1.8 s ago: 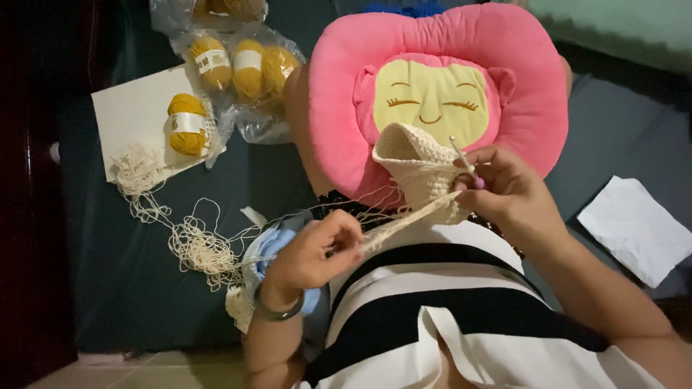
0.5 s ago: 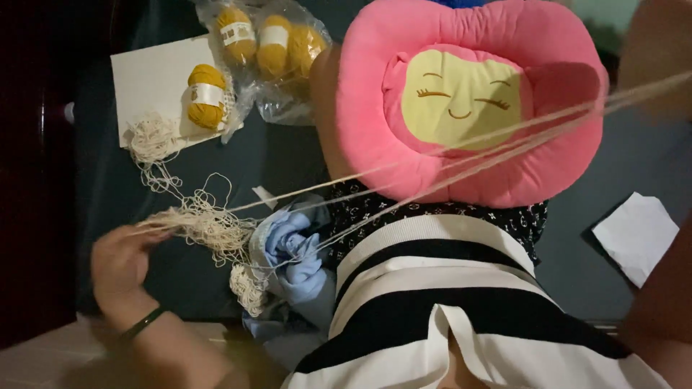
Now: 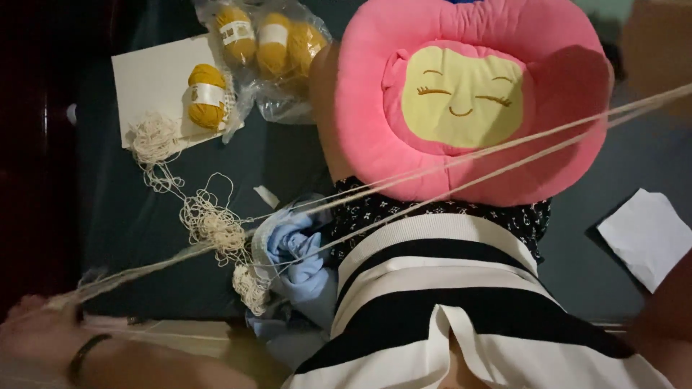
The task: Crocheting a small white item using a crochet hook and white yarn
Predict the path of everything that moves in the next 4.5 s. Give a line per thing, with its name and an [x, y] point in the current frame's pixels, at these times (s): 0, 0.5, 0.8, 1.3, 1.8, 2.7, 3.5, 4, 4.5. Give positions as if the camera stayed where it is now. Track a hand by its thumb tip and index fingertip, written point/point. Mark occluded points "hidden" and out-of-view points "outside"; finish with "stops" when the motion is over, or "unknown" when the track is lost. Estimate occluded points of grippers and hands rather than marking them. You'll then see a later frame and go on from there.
white crocheted piece: hidden [628, 86] [595, 88] [489, 155] [493, 151] [485, 163] [480, 181] stops
crochet hook with pink handle: hidden hidden outside [502, 153] [501, 169] [491, 172] [485, 183] [489, 183] [492, 190]
white yarn strands: [324, 216] [358, 211] [372, 201] [374, 210] [371, 212] [370, 215] [367, 213] [367, 213] [373, 210]
left hand: [6, 337]/[8, 315] [124, 259]/[127, 231] [107, 236]/[85, 184] [419, 232]/[412, 191] [473, 190]/[468, 192] [480, 206]/[478, 162] [492, 207]/[498, 164] [486, 205]/[501, 175] [494, 211]/[507, 187]

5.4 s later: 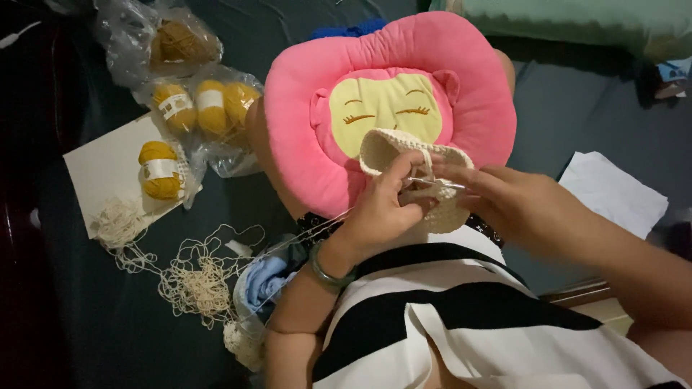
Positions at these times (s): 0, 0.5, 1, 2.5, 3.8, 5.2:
white crocheted piece: [419, 176] [404, 182] [370, 141] [373, 151] [387, 182] [386, 173]
crochet hook with pink handle: [446, 185] [426, 195] [429, 184] [431, 185] [429, 189] [421, 191]
white yarn strands: [327, 226] [307, 233] [311, 231] [308, 233] [305, 233] [293, 238]
left hand: [434, 206]/[439, 167] [405, 202]/[414, 163] [389, 183]/[398, 158] [398, 190]/[403, 174] [411, 210]/[403, 195] [404, 204]/[409, 181]
right hand: [470, 201]/[440, 172] [483, 194]/[433, 198] [474, 199]/[415, 185] [441, 193]/[421, 170] [473, 188]/[439, 189] [469, 189]/[426, 192]

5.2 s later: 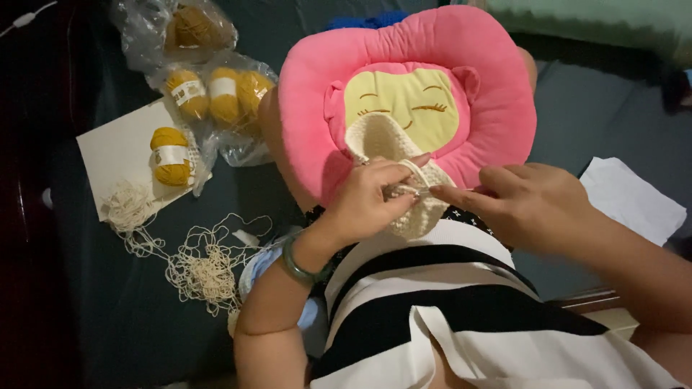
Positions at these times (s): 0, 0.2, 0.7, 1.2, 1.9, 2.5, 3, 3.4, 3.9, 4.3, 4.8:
white crocheted piece: [400, 171] [391, 152] [388, 154] [395, 159] [394, 166] [402, 180] [398, 183] [394, 187] [391, 189] [403, 186] [403, 172]
crochet hook with pink handle: [435, 191] [436, 183] [438, 171] [440, 178] [449, 192] [431, 178] [431, 180] [443, 186] [446, 202] [444, 195] [434, 158]
white yarn strands: [303, 232] [316, 227] [333, 224] [320, 228] [313, 229] [298, 235] [298, 233] [287, 238] [281, 241] [286, 238] [338, 225]
left hand: [417, 203]/[423, 180] [416, 191]/[420, 173] [418, 174]/[409, 135] [424, 182]/[415, 141] [409, 194]/[429, 178] [414, 196]/[421, 173] [412, 203]/[408, 191] [405, 213]/[403, 200] [400, 220]/[393, 211] [429, 209]/[413, 206] [404, 190]/[396, 171]
right hand: [485, 191]/[441, 193] [479, 194]/[440, 184] [437, 181]/[430, 162] [449, 184]/[442, 170] [469, 199]/[463, 199] [445, 188]/[430, 161] [448, 181]/[443, 175] [466, 187]/[461, 190] [472, 197]/[459, 200] [463, 199]/[444, 185] [460, 163]/[432, 155]

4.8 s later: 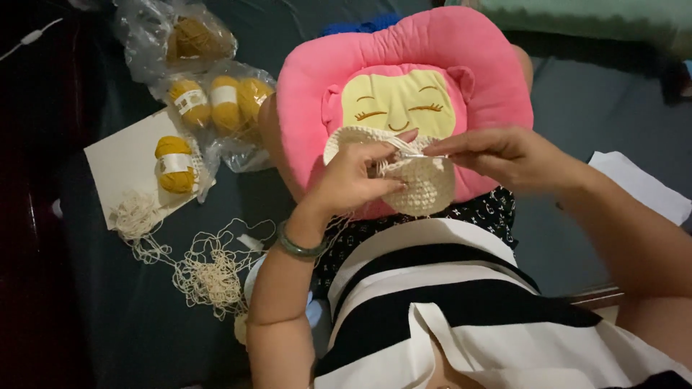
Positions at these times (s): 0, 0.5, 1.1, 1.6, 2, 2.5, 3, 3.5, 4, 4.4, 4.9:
white crocheted piece: [400, 171] [407, 173] [406, 167] [408, 159] [414, 171] [419, 181] [419, 186] [399, 168] [393, 160] [407, 168] [412, 172]
crochet hook with pink handle: [430, 156] [433, 167] [454, 174] [452, 168] [455, 174] [443, 190] [438, 191] [447, 182] [445, 173] [442, 175] [436, 187]
white yarn strands: [337, 225] [296, 236] [329, 224] [336, 223] [303, 231] [302, 234] [322, 225] [330, 223] [332, 224] [324, 225] [316, 226]
left hand: [402, 189]/[393, 169] [423, 179]/[429, 145] [436, 183]/[445, 148] [440, 167]/[430, 144] [429, 185]/[433, 155] [429, 200]/[443, 191] [425, 194]/[435, 184] [419, 188]/[424, 176] [430, 174]/[418, 159] [421, 184]/[424, 156] [418, 198]/[425, 187]
right hand: [456, 160]/[428, 152] [481, 170]/[445, 165] [510, 198]/[455, 173] [462, 182]/[451, 158] [491, 173]/[458, 171] [474, 201]/[448, 182] [492, 195]/[455, 191] [484, 198]/[441, 180] [453, 188]/[440, 162] [475, 181]/[446, 176] [460, 191]/[437, 178]

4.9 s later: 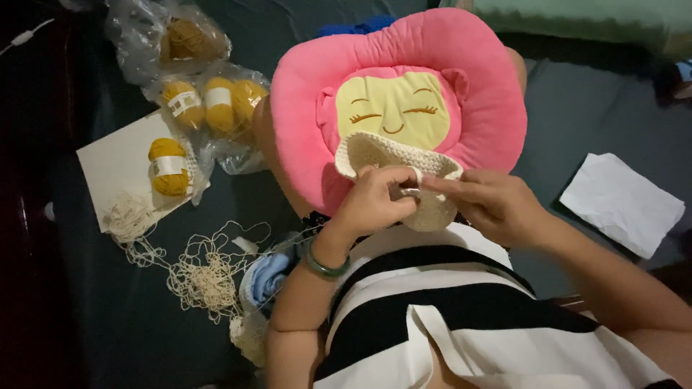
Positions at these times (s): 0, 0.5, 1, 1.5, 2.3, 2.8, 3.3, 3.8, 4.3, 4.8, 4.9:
white crocheted piece: [404, 176] [395, 166] [407, 185] [408, 189] [407, 188] [405, 190] [409, 190] [401, 175] [408, 192] stops
crochet hook with pink handle: [428, 191] [435, 185] [444, 191] [449, 196] [448, 197] [449, 199] [469, 208] [442, 192] [430, 194] [433, 204] [436, 197]
white yarn strands: [309, 231] [329, 231] [322, 230] [304, 238] [288, 241] [286, 243] [280, 251] [336, 227] [318, 230] [300, 240] [291, 244]
left hand: [411, 202]/[418, 191] [440, 196]/[423, 165] [427, 203]/[427, 190] [426, 209]/[415, 197] [417, 205]/[409, 197] [419, 210]/[411, 201] [421, 214]/[408, 207] [428, 193]/[432, 148] [416, 210]/[412, 197] [409, 207]/[416, 183] [394, 188]/[402, 162]
right hand: [452, 195]/[428, 182] [448, 194]/[437, 173] [472, 197]/[452, 191] [484, 201]/[463, 199] [489, 203]/[463, 197] [462, 209]/[461, 201] [493, 208]/[475, 204] [460, 202]/[432, 172] [458, 214]/[433, 191] [470, 213]/[436, 201] [470, 203]/[434, 195]

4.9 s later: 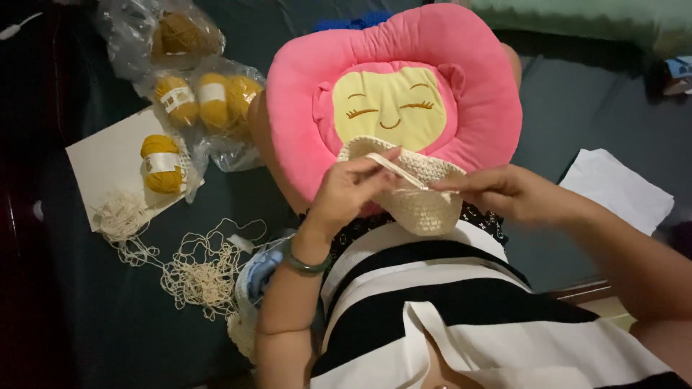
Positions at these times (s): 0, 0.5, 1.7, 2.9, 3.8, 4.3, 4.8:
white crocheted piece: [411, 184] [405, 178] [380, 147] [391, 158] [388, 156] [393, 166] [400, 173]
crochet hook with pink handle: [435, 190] [431, 172] [419, 174] [435, 172] [433, 175] [434, 182] [441, 188]
white yarn strands: [290, 238] [331, 238] [311, 212] [320, 215] [329, 224] [320, 219] [293, 236]
left hand: [393, 182]/[401, 156] [397, 221]/[397, 187] [388, 177]/[394, 147] [413, 179]/[408, 163] [420, 183]/[403, 140] [416, 197]/[415, 183] [413, 207]/[400, 196]
right hand: [468, 197]/[432, 189] [465, 184]/[433, 167] [454, 186]/[408, 175] [467, 180]/[447, 177] [443, 183]/[423, 164] [455, 185]/[441, 180] [474, 189]/[453, 186]

